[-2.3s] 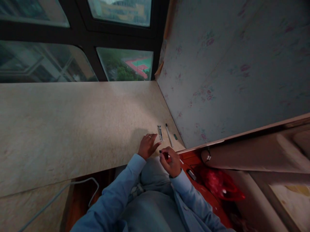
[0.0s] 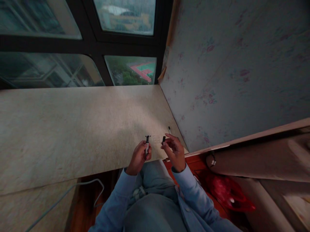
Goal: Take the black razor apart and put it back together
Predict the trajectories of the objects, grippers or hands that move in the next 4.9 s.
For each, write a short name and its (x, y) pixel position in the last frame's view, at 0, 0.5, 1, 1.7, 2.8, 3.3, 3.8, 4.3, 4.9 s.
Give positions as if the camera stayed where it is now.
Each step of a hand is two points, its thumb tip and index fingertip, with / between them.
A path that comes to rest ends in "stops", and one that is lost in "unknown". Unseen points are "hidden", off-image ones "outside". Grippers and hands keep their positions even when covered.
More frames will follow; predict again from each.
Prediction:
black and silver razor handle: (147, 146) (144, 149) (143, 150) (144, 160) (145, 163) (146, 160) (148, 159) (149, 158) (151, 158)
black razor head: (164, 139) (155, 147) (154, 152) (151, 151) (150, 154) (152, 154) (152, 154) (153, 153) (156, 152)
left hand: (148, 144)/(149, 146) (155, 149)/(153, 150) (152, 152)/(151, 156) (141, 151)/(147, 161) (143, 157)/(149, 164) (145, 159)/(149, 167) (146, 159)/(150, 166) (148, 159)/(148, 169) (149, 159)/(153, 165)
right hand: (164, 143)/(165, 135) (156, 154)/(155, 144) (151, 163)/(150, 148) (146, 160)/(149, 149) (150, 164)/(147, 150) (152, 164)/(148, 150) (153, 164)/(149, 150) (153, 164)/(149, 150) (158, 162)/(153, 150)

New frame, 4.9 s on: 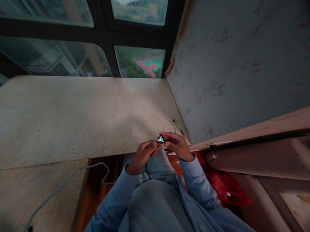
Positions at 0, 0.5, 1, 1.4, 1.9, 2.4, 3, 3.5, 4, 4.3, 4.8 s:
black and silver razor handle: (157, 144) (157, 144) (163, 144) (165, 139) (173, 132) (172, 131) stops
black razor head: (163, 138) (163, 138) (167, 139) (167, 130) (170, 123) stops
green-striped razor cartridge: (182, 132) (182, 132) (182, 132) (182, 132) (182, 132) (182, 132) hidden hidden hidden hidden (171, 133)
left hand: (157, 142)/(159, 149) (157, 141)/(159, 149) (163, 141)/(164, 149) (165, 138)/(167, 141) (172, 129)/(173, 132) (172, 130)/(172, 132) (170, 128)/(169, 128) (157, 135)/(156, 124) (157, 134)/(158, 126) stops
right hand: (165, 145)/(160, 135) (165, 143)/(161, 135) (170, 143)/(166, 136) (178, 137)/(175, 131) (182, 137)/(178, 135) (181, 138)/(178, 136) (181, 135)/(180, 130) (183, 133)/(180, 133) (183, 137)/(181, 135) (182, 136)/(181, 135) (167, 135)/(170, 132)

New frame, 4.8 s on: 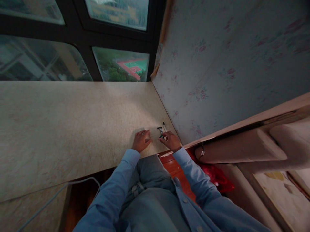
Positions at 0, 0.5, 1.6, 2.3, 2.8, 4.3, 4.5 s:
green-striped razor cartridge: (162, 137) (154, 136) (152, 137) (162, 137) (171, 130) stops
clear plastic cartridge holder: (152, 136) (152, 135) (152, 137) (163, 139) (171, 132) stops
left hand: (150, 140)/(150, 130) (150, 140)/(150, 132) (150, 141)/(150, 133) (159, 144)/(157, 135) (150, 145)/(152, 141) (150, 144)/(152, 143) (150, 145)/(152, 144)
right hand: (159, 139)/(161, 136) (151, 138)/(155, 137) (154, 141)/(154, 136) (162, 138)/(164, 134) (169, 131)/(171, 130) (170, 134)/(172, 133) (169, 134)/(173, 133)

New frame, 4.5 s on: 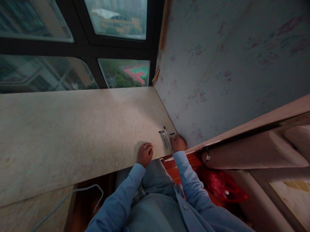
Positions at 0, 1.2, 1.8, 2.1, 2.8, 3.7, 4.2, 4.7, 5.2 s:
green-striped razor cartridge: (172, 134) (171, 134) (171, 134) (171, 134) (171, 134) (171, 134) (172, 134) (172, 133) (142, 139)
clear plastic cartridge holder: (172, 136) (172, 136) (172, 136) (172, 136) (172, 136) (172, 136) (172, 136) (172, 136) (144, 141)
left hand: (151, 149)/(154, 148) (116, 151)/(119, 149) (118, 153)/(121, 151) (118, 153)/(121, 151) (118, 152)/(121, 151) (118, 151)/(120, 149) (118, 152)/(120, 150) (118, 152)/(121, 150) (118, 154)/(121, 151)
right hand: (171, 137)/(175, 137) (140, 145)/(141, 152) (140, 145)/(141, 151) (140, 145)/(141, 151) (141, 145)/(141, 151) (171, 140)/(171, 138) (171, 138)/(174, 134) (171, 136)/(175, 134) (141, 143)/(146, 139)

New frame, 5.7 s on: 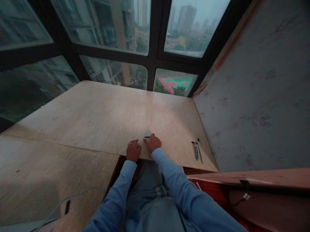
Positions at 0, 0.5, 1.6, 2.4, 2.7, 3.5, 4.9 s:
black and silver razor handle: (196, 151) (196, 151) (193, 146) (147, 137) stops
black razor head: (195, 142) (195, 142) (191, 139) (146, 130) stops
green-striped razor cartridge: (147, 137) (141, 137) stops
clear plastic cartridge holder: (147, 138) (141, 139) stops
toothbrush with dark bristles: (200, 151) (200, 151) (200, 151) (200, 151) (200, 151) (200, 146) (148, 137)
left hand: (139, 145)/(139, 141) (141, 141)/(139, 133) (142, 139)/(135, 133) (141, 138)/(137, 133) (141, 138)/(137, 134) (140, 138)/(135, 134) (148, 136)/(148, 138)
right hand: (144, 138)/(151, 137) (144, 140)/(146, 141) (193, 148)/(193, 149) (147, 137)/(148, 138) (146, 137)/(146, 139) (194, 145)/(194, 144) (158, 148)/(159, 147)

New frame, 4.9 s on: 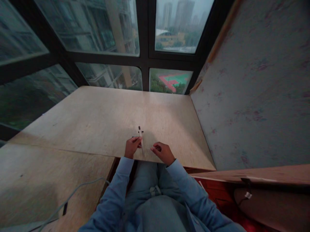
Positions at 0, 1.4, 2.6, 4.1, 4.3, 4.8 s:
toothbrush with dark bristles: (141, 139) (128, 134) (126, 139) (126, 139) (126, 139) (127, 133)
left hand: (141, 137)/(142, 139) (136, 140)/(135, 133) (141, 145)/(139, 143) (152, 149)/(150, 151) (137, 144)/(135, 146) (134, 138)/(135, 132)
right hand: (152, 149)/(153, 148) (170, 153)/(169, 154) (171, 152)/(170, 153) (187, 146)/(186, 146) stops

